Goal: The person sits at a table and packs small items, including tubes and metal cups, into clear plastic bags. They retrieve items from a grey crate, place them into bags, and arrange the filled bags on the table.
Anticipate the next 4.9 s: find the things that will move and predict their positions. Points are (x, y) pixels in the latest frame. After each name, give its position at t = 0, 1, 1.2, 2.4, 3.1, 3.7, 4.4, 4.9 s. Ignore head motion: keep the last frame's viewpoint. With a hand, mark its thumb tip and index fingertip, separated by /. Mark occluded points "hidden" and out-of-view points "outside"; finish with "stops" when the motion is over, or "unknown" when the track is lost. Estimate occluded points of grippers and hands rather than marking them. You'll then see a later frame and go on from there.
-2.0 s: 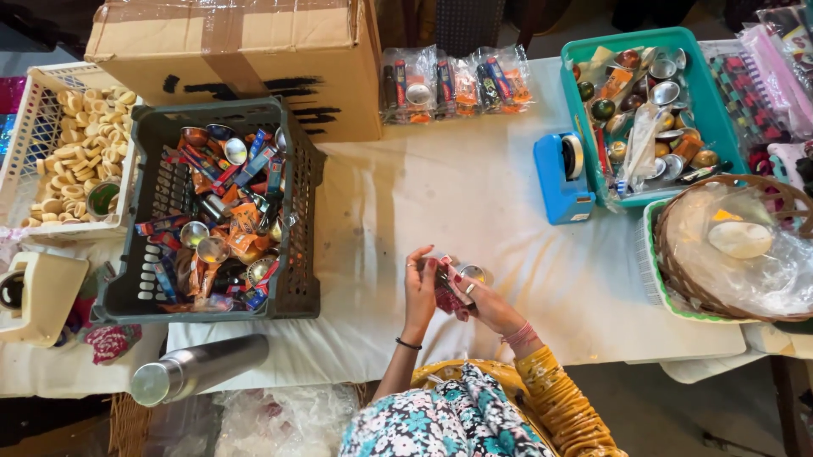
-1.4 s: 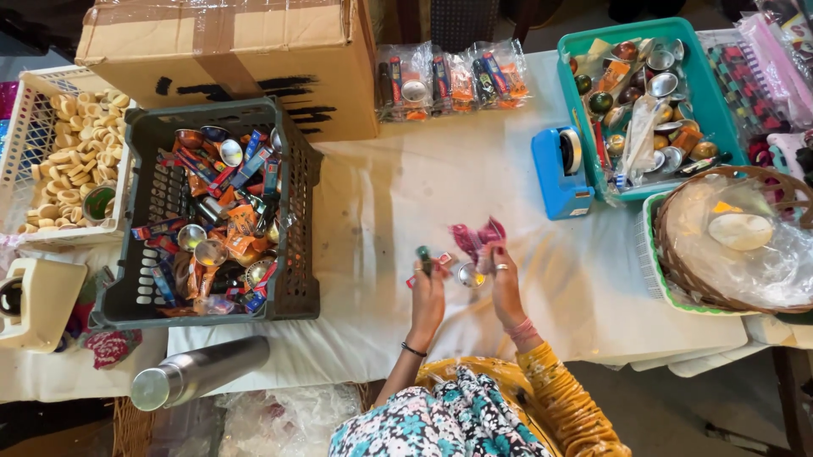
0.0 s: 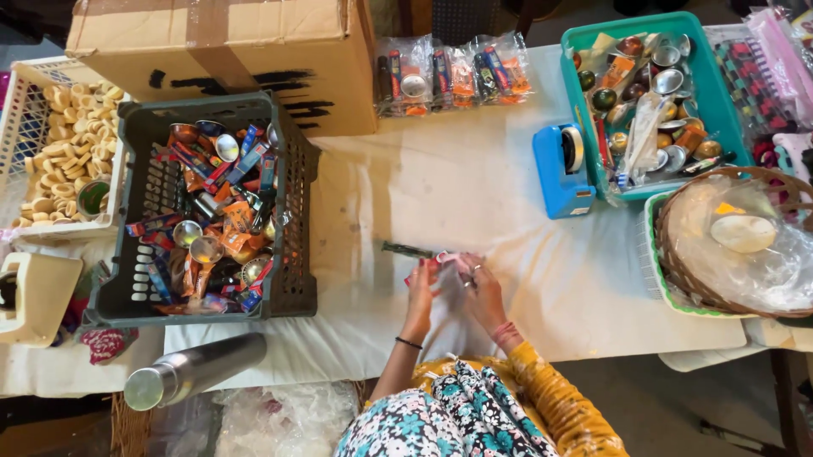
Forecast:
pink and maroon cloth: (451, 259) (431, 243) (433, 245) (435, 236) (424, 253) (432, 254) (427, 265) (456, 239)
left hand: (422, 263)/(434, 266) (391, 252)/(430, 228) (405, 254)/(439, 235) (426, 255)/(432, 241) (421, 255)/(445, 244) (420, 256)/(442, 242) (427, 252)/(453, 251) (412, 249)/(447, 236)
right hand: (465, 278)/(461, 256) (442, 281)/(439, 252) (445, 274)/(437, 246) (458, 277)/(436, 262) (446, 287)/(430, 263) (445, 288)/(427, 272) (456, 289)/(442, 278) (467, 269)/(460, 250)

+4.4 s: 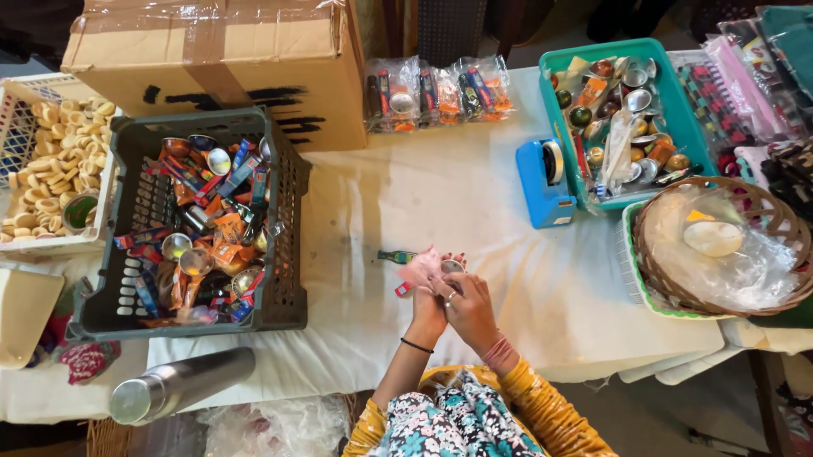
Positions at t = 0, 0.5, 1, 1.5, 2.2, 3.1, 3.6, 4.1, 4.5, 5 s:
pink and maroon cloth: (423, 269) (452, 244) (428, 247) (499, 261) (449, 239) (427, 258) (436, 232) (420, 259) (428, 265) (454, 264)
small metal cup: (451, 268) (444, 263) hidden hidden (501, 279) stops
slim red and blue box: (403, 289) (403, 289) (403, 289) (422, 273) (445, 257) (425, 236) (445, 259) (409, 249) (403, 265) (443, 248)
left hand: (422, 257)/(448, 256) (408, 254)/(442, 241) (415, 255)/(435, 240) (407, 284)/(398, 276) (450, 283)/(440, 272) (435, 268)/(434, 258) (443, 268)/(447, 279) (428, 267)/(419, 251) (392, 261)/(403, 259) (437, 267)/(432, 246)
right hand: (451, 293)/(438, 282) (462, 273)/(456, 254) (439, 284)/(430, 261) (489, 266)/(499, 253) (455, 254)/(458, 230) (445, 274)/(441, 259) (452, 251)/(437, 230) (432, 271)/(429, 257) (444, 270)/(442, 255) (446, 267)/(440, 257)

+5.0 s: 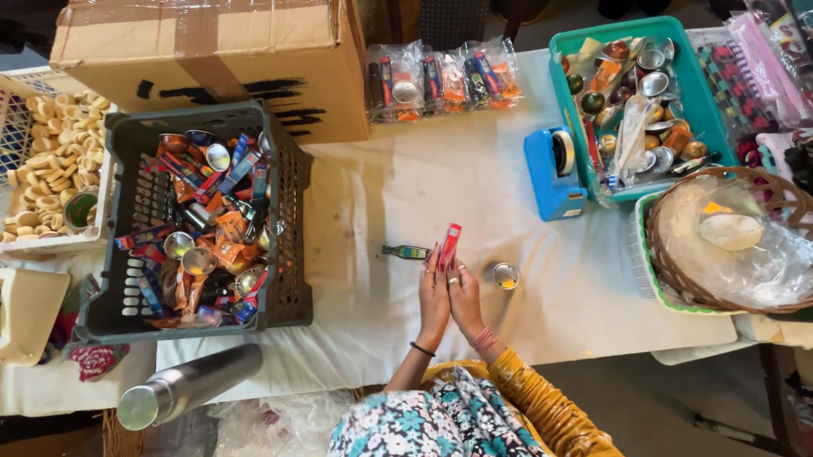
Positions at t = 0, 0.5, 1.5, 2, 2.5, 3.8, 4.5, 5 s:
pink and maroon cloth: (458, 262) (482, 262) stops
small dark green bottle: (406, 251) (406, 251) (406, 251) (406, 251) (406, 251) (406, 251) (406, 251) (452, 217)
slim red and blue box: (448, 248) (403, 246) (426, 253) (426, 261) (432, 271) stops
small clear plastic bag: hidden hidden hidden hidden (720, 254) (587, 265) (410, 288) (397, 277)
left hand: (442, 267)/(436, 245) (404, 265)/(406, 259) (423, 271)/(425, 263) (429, 278)/(419, 267) (506, 285)/(517, 289) (590, 246)/(608, 242) (391, 282)/(399, 275) (397, 278)/(401, 269)
right hand: (451, 266)/(445, 256) (529, 253)/(538, 242) (729, 251)/(732, 250) (693, 248)/(695, 251) (724, 252)/(718, 253) (683, 248)/(703, 224) (443, 255)/(438, 247) (455, 220)/(461, 208)

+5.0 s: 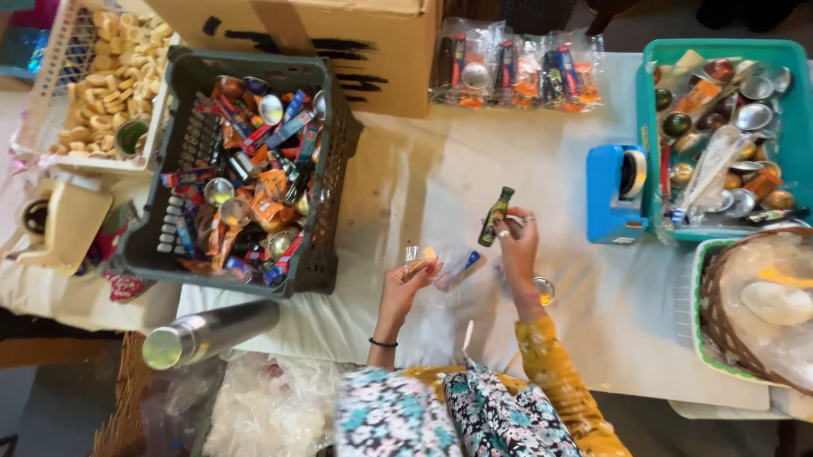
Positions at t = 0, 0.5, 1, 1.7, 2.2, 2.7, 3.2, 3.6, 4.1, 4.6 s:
small dark green bottle: (495, 217) (486, 249) (454, 278) (430, 293) (446, 297) (441, 297) (449, 306) stops
small metal cup: (542, 291) (542, 291) (542, 291) (542, 291) (542, 291) (542, 291) (542, 291) (542, 291) (546, 263) (489, 291)
slim red and blue box: (460, 269) (460, 269) (472, 258) (490, 243) (505, 255) (493, 274) (481, 283) (467, 312) (464, 303) (462, 306)
small clear plastic bag: (426, 268) (463, 280) (463, 295) (454, 287) (463, 296) (460, 296) (466, 302) (470, 308) (472, 300) (473, 300)
left hand: (426, 269)/(432, 260) (457, 276)/(466, 267) (463, 280)/(475, 277) (434, 259)/(447, 258) (464, 276)/(470, 265) (462, 278)/(469, 263) (465, 277)/(476, 269) (467, 277)/(479, 268) (467, 275)/(476, 261) (470, 279)/(480, 270)
right hand: (499, 222)/(508, 211) (488, 259)/(497, 224) (477, 261)/(468, 247) (497, 254)/(499, 245) (515, 269)/(516, 249) (519, 287)/(506, 265) (493, 274)/(498, 254) (511, 270)/(498, 261) (548, 272)/(552, 247) (499, 289)/(492, 276)

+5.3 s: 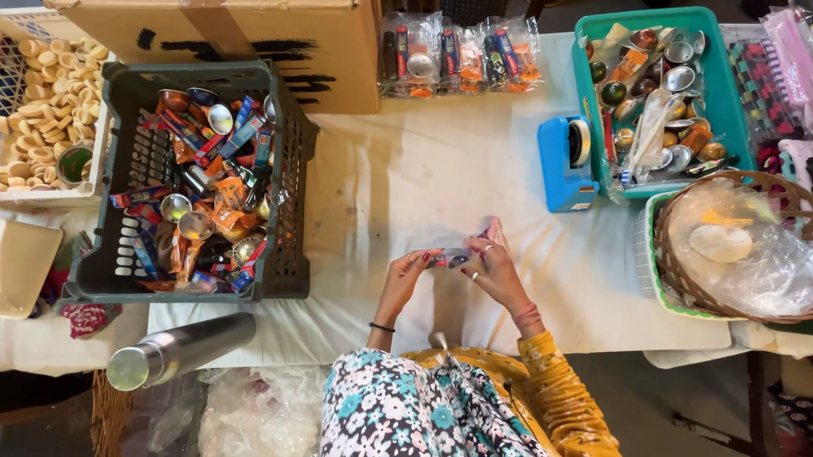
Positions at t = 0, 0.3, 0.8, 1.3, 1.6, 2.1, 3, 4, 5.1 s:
small dark green bottle: (428, 263) (429, 255) (431, 225) hidden hidden hidden hidden hidden hidden
small metal cup: (457, 259) (470, 234) (491, 193) (512, 153) (500, 72) (481, 67) stops
slim red and blue box: (440, 260) (443, 250) (446, 225) (498, 139) (485, 61) (467, 67) (468, 58) stops
small clear plastic bag: (446, 259) (445, 252) (445, 226) (504, 141) (495, 58) (475, 58) stops
small metal cup: (196, 225) (196, 225) (196, 225) (196, 225) (196, 225) (196, 225) hidden hidden (327, 153)
left hand: (426, 259)/(438, 254) (428, 271)/(427, 253) (418, 229)/(422, 223) (424, 233)/(423, 225) (423, 233)/(420, 224) (424, 244)/(422, 233) (421, 237)/(415, 224) (205, 199)/(196, 197) (336, 169)/(326, 146)
right hand: (467, 269)/(471, 244) (468, 252)/(465, 248) (471, 225)/(468, 222) (516, 135)/(517, 130) (511, 43)/(510, 41) (488, 47)/(491, 45) (447, 252)/(457, 220) (453, 273)/(455, 247) (457, 267)/(461, 247)

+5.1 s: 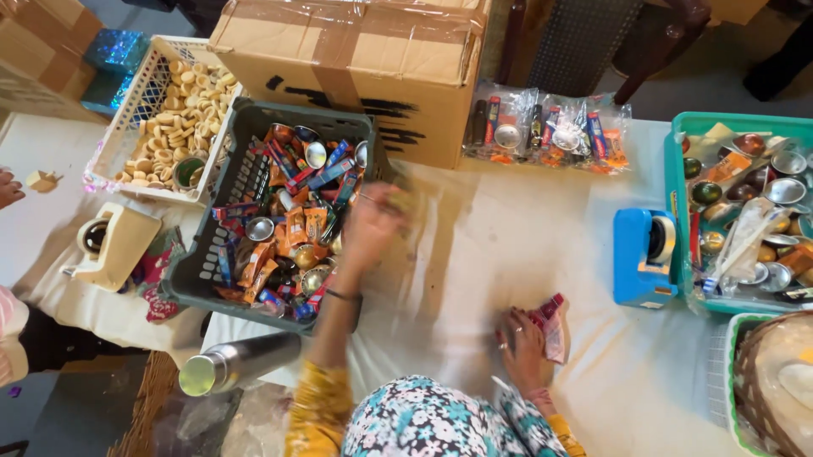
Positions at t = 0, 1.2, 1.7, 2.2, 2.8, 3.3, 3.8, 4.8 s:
pink and maroon cloth: (551, 326) (551, 326) (551, 326) (552, 317) (502, 299) (532, 301) (504, 291) (505, 296)
small dark green bottle: (391, 203) (505, 288) (517, 301) (533, 320) stops
small metal cup: (398, 203) (492, 310) (491, 314) hidden hidden (503, 320) hidden hidden
slim red and blue box: hidden (351, 186) (451, 258) (484, 303) (506, 283) (516, 335) (510, 306) (502, 289)
left hand: (402, 217)/(397, 194) (355, 196)/(340, 184) (455, 269)/(450, 270) (478, 317)/(482, 301) (490, 334)/(493, 314) (500, 359)/(516, 327) (498, 326)/(501, 335) (491, 325)/(493, 321)
right hand: (499, 333)/(507, 313) (489, 322)/(498, 301) (491, 323)/(500, 303) (553, 334)/(561, 312) (484, 343)/(482, 309) (529, 294)/(520, 286) (526, 303)/(518, 287) (504, 310)/(506, 297)

